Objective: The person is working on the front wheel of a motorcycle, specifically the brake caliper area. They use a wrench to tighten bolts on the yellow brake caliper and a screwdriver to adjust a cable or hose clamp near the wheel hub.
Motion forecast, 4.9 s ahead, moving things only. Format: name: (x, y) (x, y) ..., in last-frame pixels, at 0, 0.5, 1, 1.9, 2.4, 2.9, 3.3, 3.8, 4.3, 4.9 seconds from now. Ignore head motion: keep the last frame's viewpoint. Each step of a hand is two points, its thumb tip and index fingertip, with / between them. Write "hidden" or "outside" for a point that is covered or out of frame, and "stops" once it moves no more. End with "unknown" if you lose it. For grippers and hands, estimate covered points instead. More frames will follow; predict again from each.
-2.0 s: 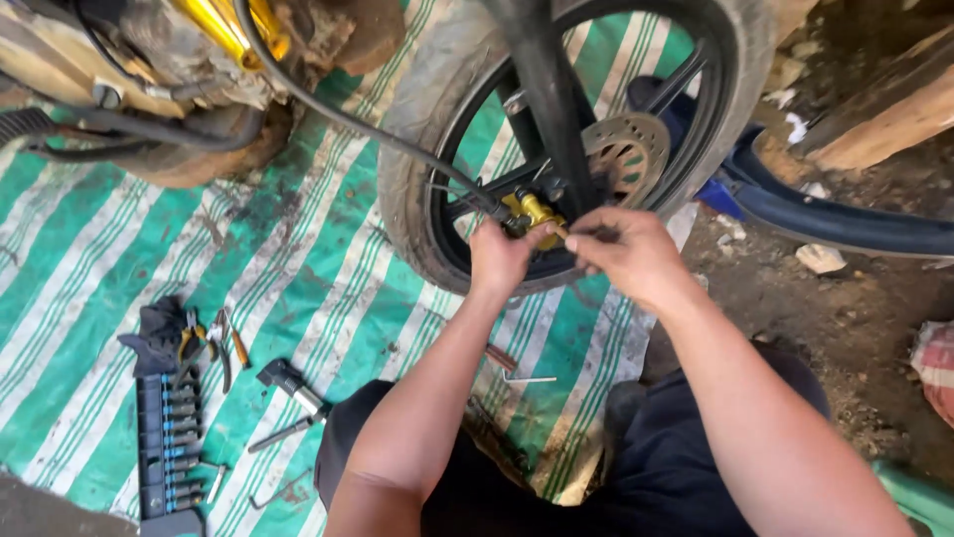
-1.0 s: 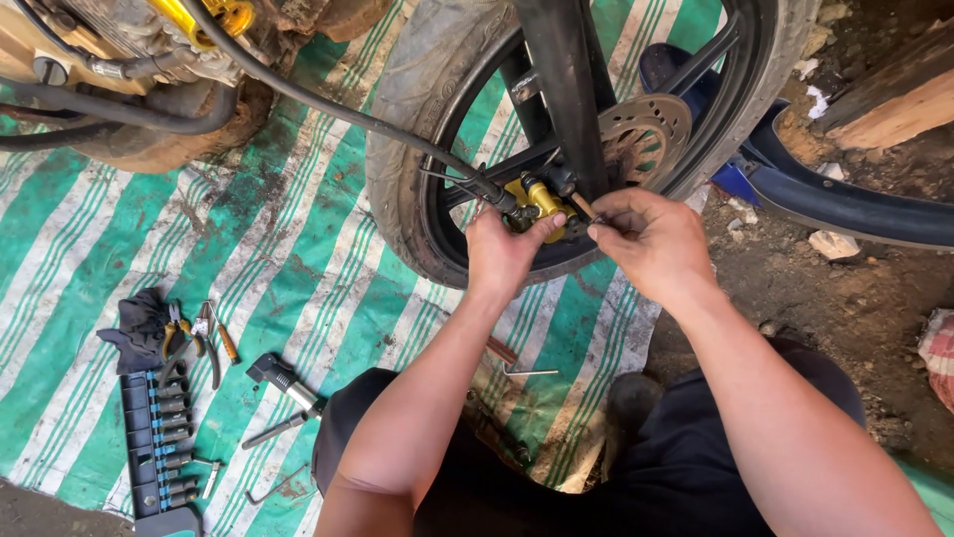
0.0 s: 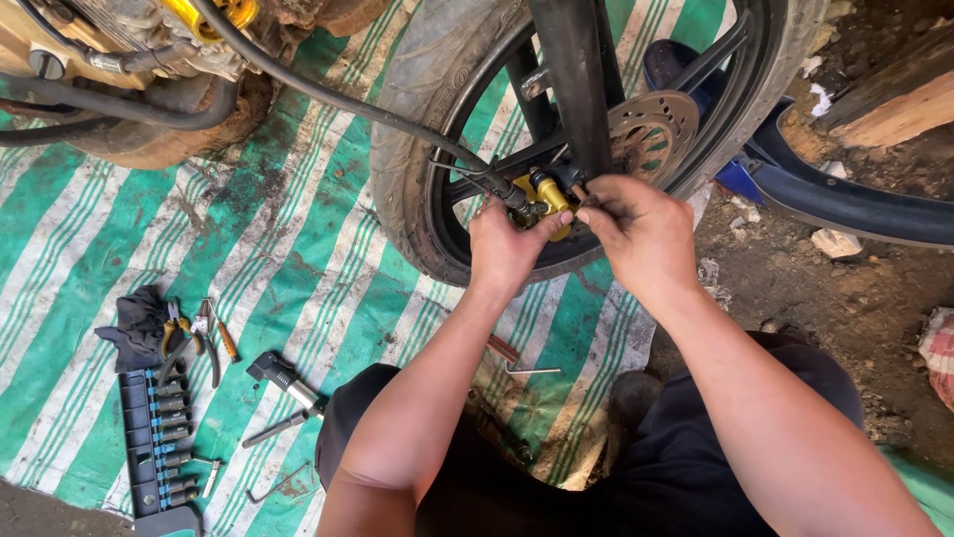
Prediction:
right hand: (585, 213)/(589, 190) (578, 196)/(593, 190) (584, 204)/(594, 195) (584, 198)/(587, 199) (584, 198)/(588, 198) (591, 193)/(583, 199) (589, 193)/(582, 205) (582, 201)/(587, 203) stops

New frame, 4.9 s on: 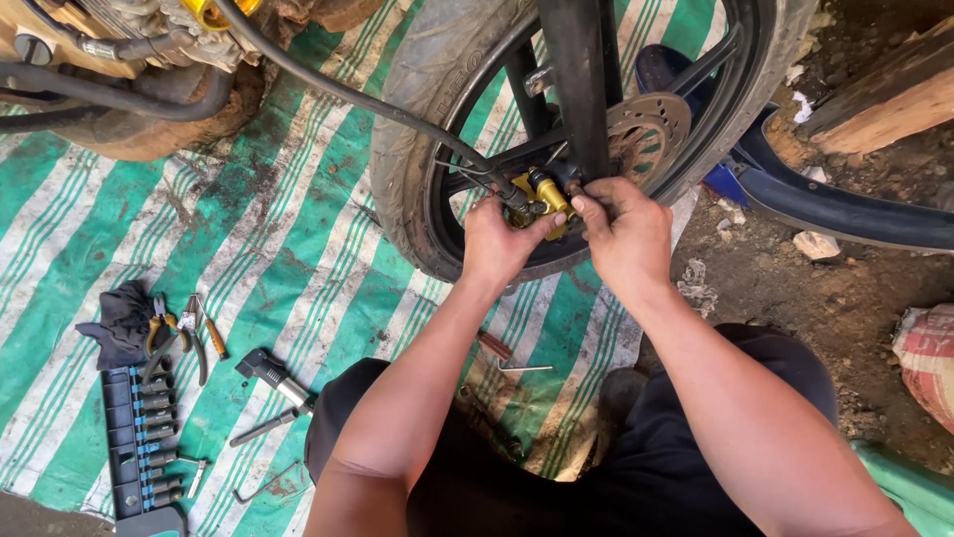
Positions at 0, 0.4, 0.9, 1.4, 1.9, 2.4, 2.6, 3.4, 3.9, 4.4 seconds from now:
right hand: (579, 197)/(589, 194) (584, 199)/(582, 202) (582, 196)/(588, 202) (590, 196)/(573, 210) (579, 202)/(582, 202) (580, 199)/(580, 201) (587, 196)/(579, 206) (580, 199)/(583, 201) (591, 193)/(579, 204) (582, 198)/(586, 200)

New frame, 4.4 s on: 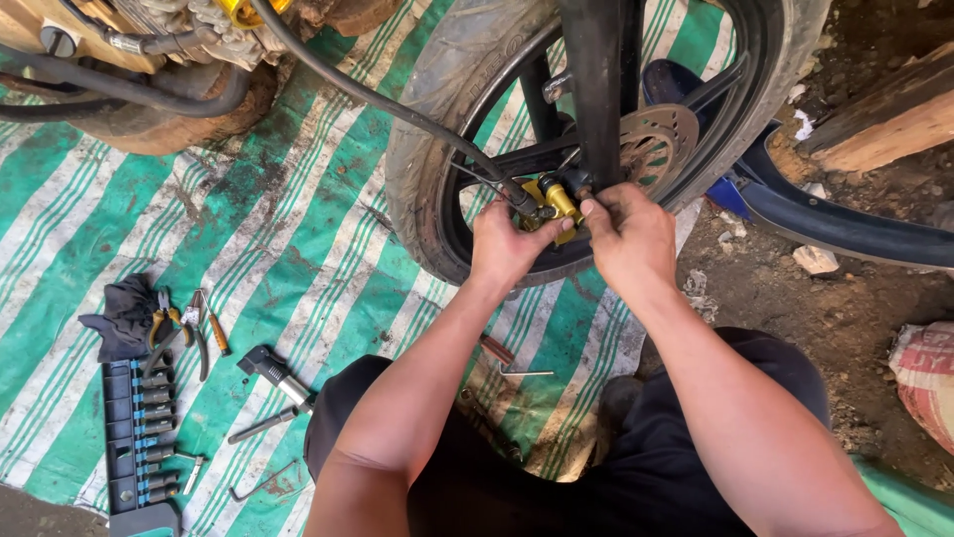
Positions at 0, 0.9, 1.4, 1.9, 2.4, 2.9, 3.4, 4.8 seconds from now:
right hand: (594, 206)/(597, 208) (589, 209)/(593, 212) (591, 201)/(596, 202) (589, 213)/(596, 210) (604, 204)/(591, 217) (591, 211)/(596, 210) (606, 199)/(580, 217) (604, 195)/(591, 206)

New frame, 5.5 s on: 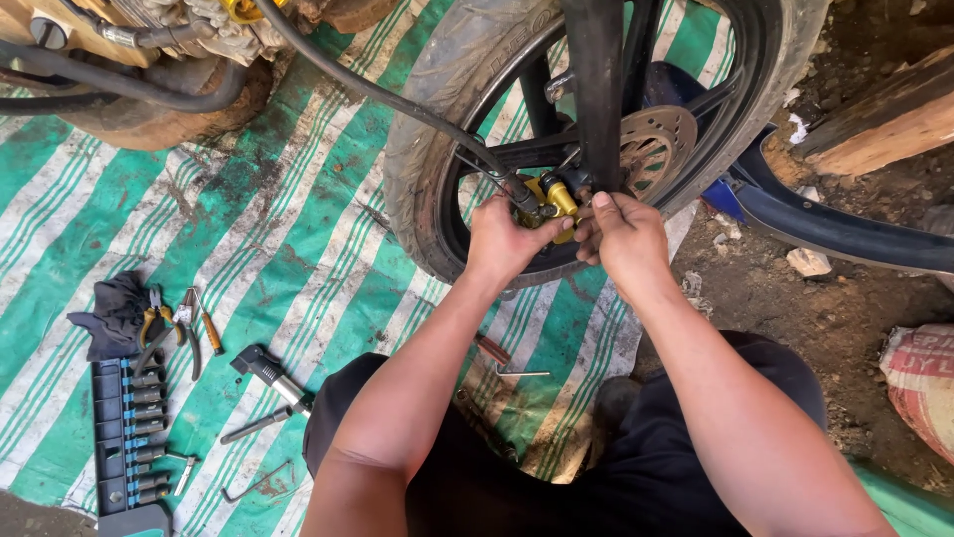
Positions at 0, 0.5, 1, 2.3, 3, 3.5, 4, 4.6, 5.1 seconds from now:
right hand: (605, 194)/(581, 214) (603, 193)/(585, 204) (599, 194)/(595, 202) (597, 198)/(589, 205) (600, 193)/(583, 214) (593, 191)/(596, 200) (590, 205)/(597, 198) (588, 211)/(592, 201) (586, 209)/(590, 202)

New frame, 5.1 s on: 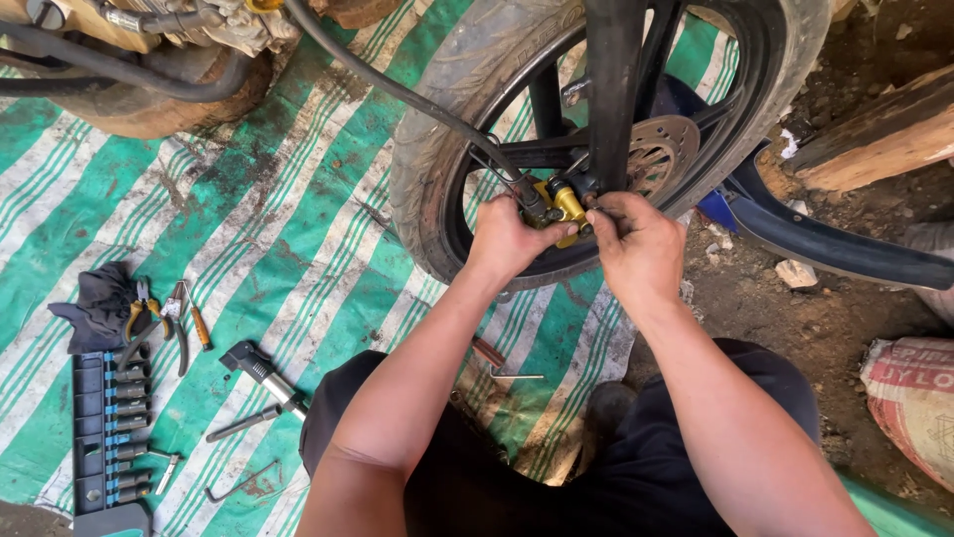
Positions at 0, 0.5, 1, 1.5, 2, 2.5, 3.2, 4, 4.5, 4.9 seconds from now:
yellow brake caliper: (560, 207) (561, 206) (560, 207) (561, 208) (558, 204) (564, 205) (561, 206) (532, 198) (541, 196) (544, 193)
left hand: (572, 231)/(539, 213) (574, 233)/(540, 215) (573, 235)/(538, 218) (577, 235)/(540, 214) (588, 236)/(546, 186) (587, 242)/(556, 179) (584, 242)/(555, 184) (554, 229)/(525, 171) (565, 231)/(535, 170) (564, 226)/(533, 169)
right hand: (595, 212)/(599, 206) (606, 203)/(598, 210) (591, 218)/(599, 214) (597, 206)/(600, 219) (597, 204)/(596, 213) (612, 199)/(595, 213) (608, 204)/(589, 215) (585, 181)/(556, 214) (591, 187)/(573, 199) (591, 184)/(596, 199)

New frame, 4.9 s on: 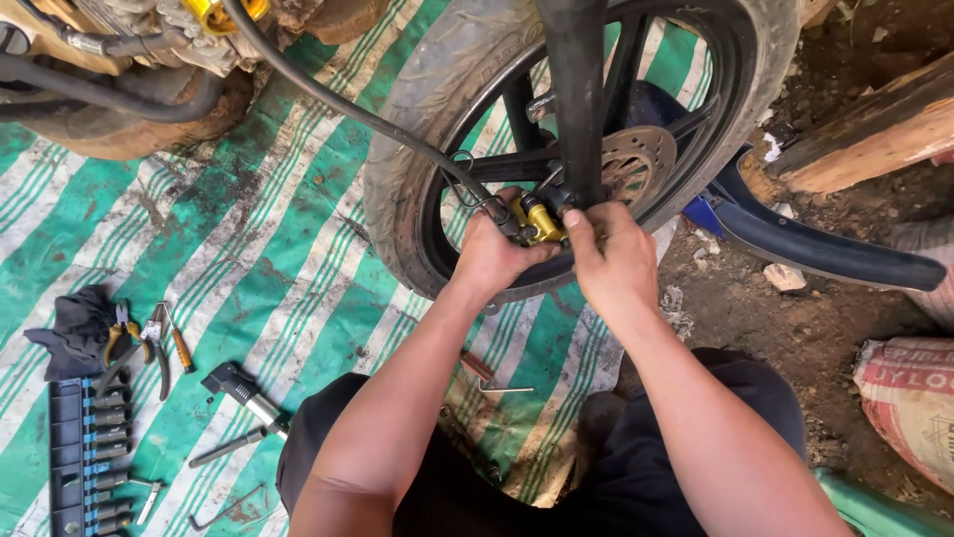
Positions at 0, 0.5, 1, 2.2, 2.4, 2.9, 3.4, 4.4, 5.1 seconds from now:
yellow brake caliper: (535, 221) (542, 221) (537, 219) (536, 218) (538, 220) (539, 218) (538, 219) (517, 177) (517, 177)
left hand: (556, 254)/(523, 196) (559, 258)/(529, 195) (556, 252)/(526, 195) (558, 253)/(527, 198) (558, 253)/(527, 198) (559, 252)/(527, 196) (561, 252)/(527, 198) (572, 300)/(540, 242) (600, 321)/(591, 265)
right hand: (581, 215)/(586, 228) (578, 225)/(575, 229) (579, 219)/(582, 227) (564, 216)/(570, 230) (585, 211)/(562, 217) (591, 205)/(562, 237) (575, 211)/(560, 229) (676, 362)/(694, 341) outside

